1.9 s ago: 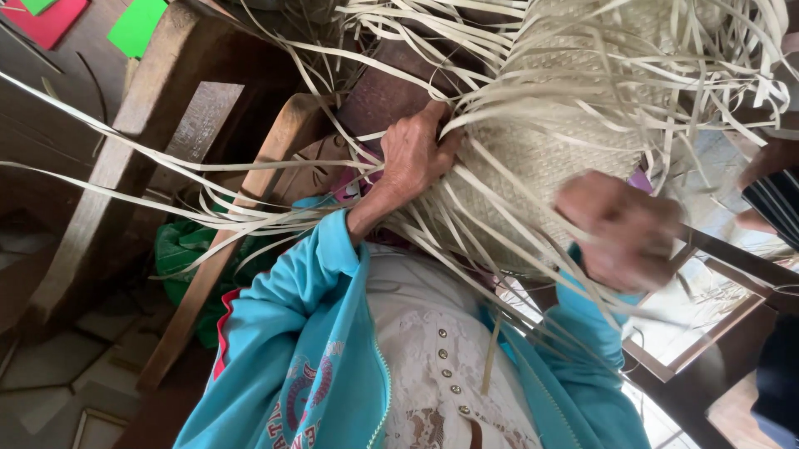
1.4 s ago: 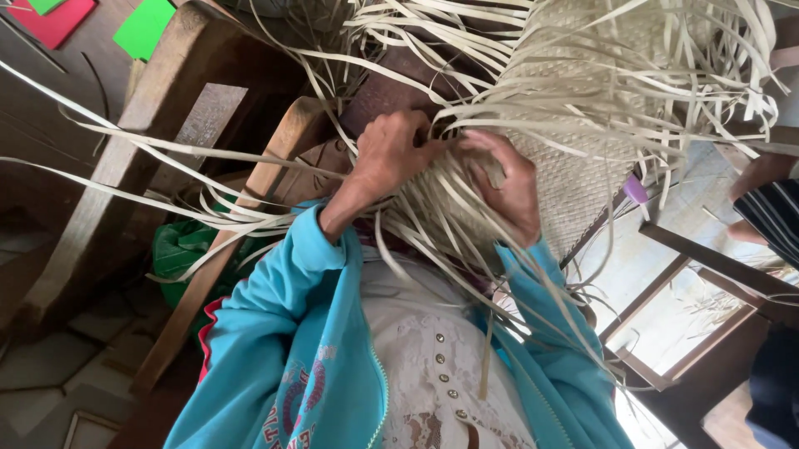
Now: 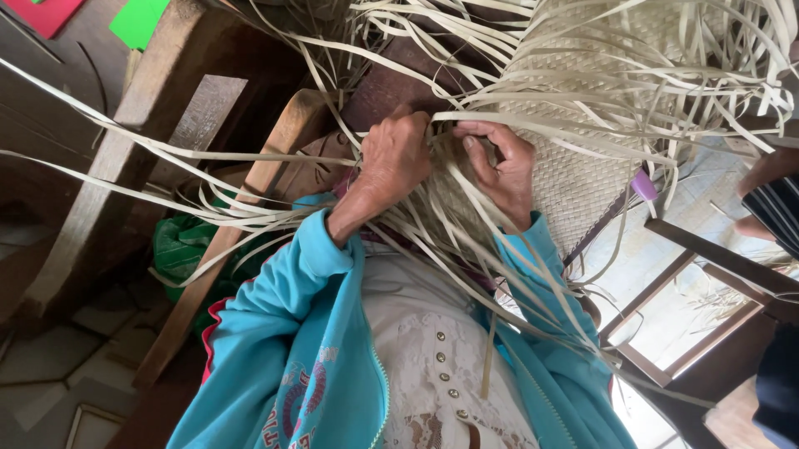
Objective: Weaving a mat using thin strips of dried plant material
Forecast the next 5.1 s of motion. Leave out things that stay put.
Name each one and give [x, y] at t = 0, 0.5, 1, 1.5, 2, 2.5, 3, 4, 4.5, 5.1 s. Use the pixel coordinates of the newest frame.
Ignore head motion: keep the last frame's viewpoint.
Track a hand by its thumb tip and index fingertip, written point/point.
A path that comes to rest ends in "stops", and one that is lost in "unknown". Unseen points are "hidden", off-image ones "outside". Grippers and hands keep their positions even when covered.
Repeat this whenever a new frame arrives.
left hand: [419, 143]/[424, 138] [417, 145]/[424, 139] [429, 142]/[427, 143] [436, 145]/[433, 146] [440, 157]/[434, 154] [440, 150]/[437, 144] [444, 154]/[448, 151] [447, 160]/[452, 144] [456, 160]/[458, 151] [450, 171]/[459, 145]
right hand: [465, 135]/[458, 124] [438, 140]/[429, 128] [440, 154]/[438, 159] [451, 157]/[445, 161] [472, 140]/[460, 144] [452, 165]/[452, 163] [473, 149]/[466, 155] [471, 168]/[470, 157] [477, 140]/[472, 142] [473, 140]/[475, 122]

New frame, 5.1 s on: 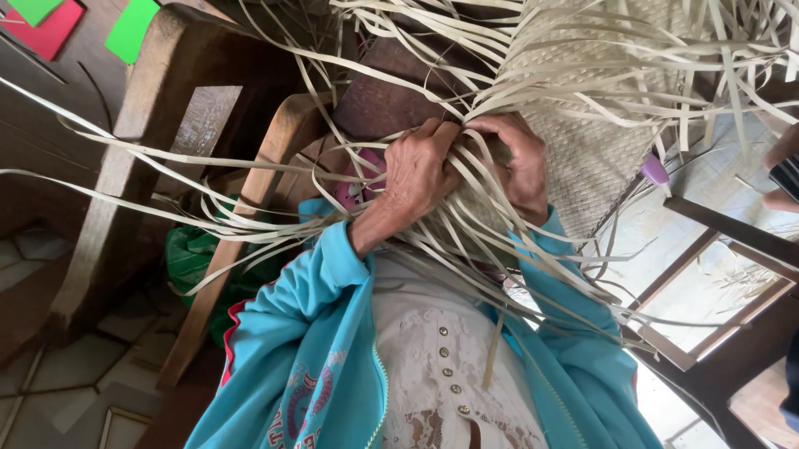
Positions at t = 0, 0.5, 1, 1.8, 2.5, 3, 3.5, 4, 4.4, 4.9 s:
left hand: [446, 170]/[453, 144] [442, 157]/[455, 137] [445, 158]/[452, 140] [461, 144]/[461, 129] [450, 145]/[456, 122] [459, 139]/[442, 137] [421, 139]/[421, 137] [392, 154]/[397, 148] [269, 175]/[280, 170] [391, 153]/[390, 142]
right hand: [464, 141]/[465, 123] [468, 145]/[468, 137] [503, 196]/[471, 195] [480, 142]/[476, 120] [637, 181]/[599, 188] [478, 168]/[487, 121] [480, 151]/[508, 96] [478, 147]/[505, 97] [484, 138]/[504, 96] [487, 137]/[505, 97]

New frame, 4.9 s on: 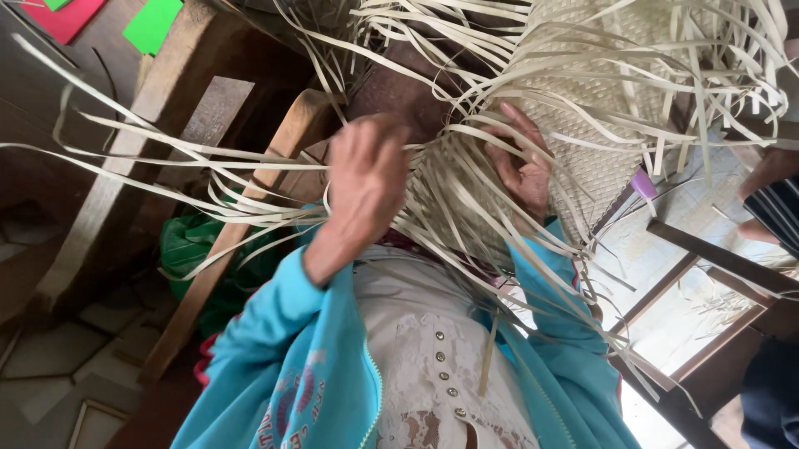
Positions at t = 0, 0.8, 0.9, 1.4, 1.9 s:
left hand: [400, 147]/[401, 136] [430, 144]/[429, 142] [428, 145]/[429, 142] [431, 130]/[429, 133] [438, 146]/[434, 152]
right hand: [492, 136]/[511, 99] [450, 139]/[443, 118] [439, 141]/[432, 122] [450, 152]/[448, 152] [457, 164]/[462, 162]

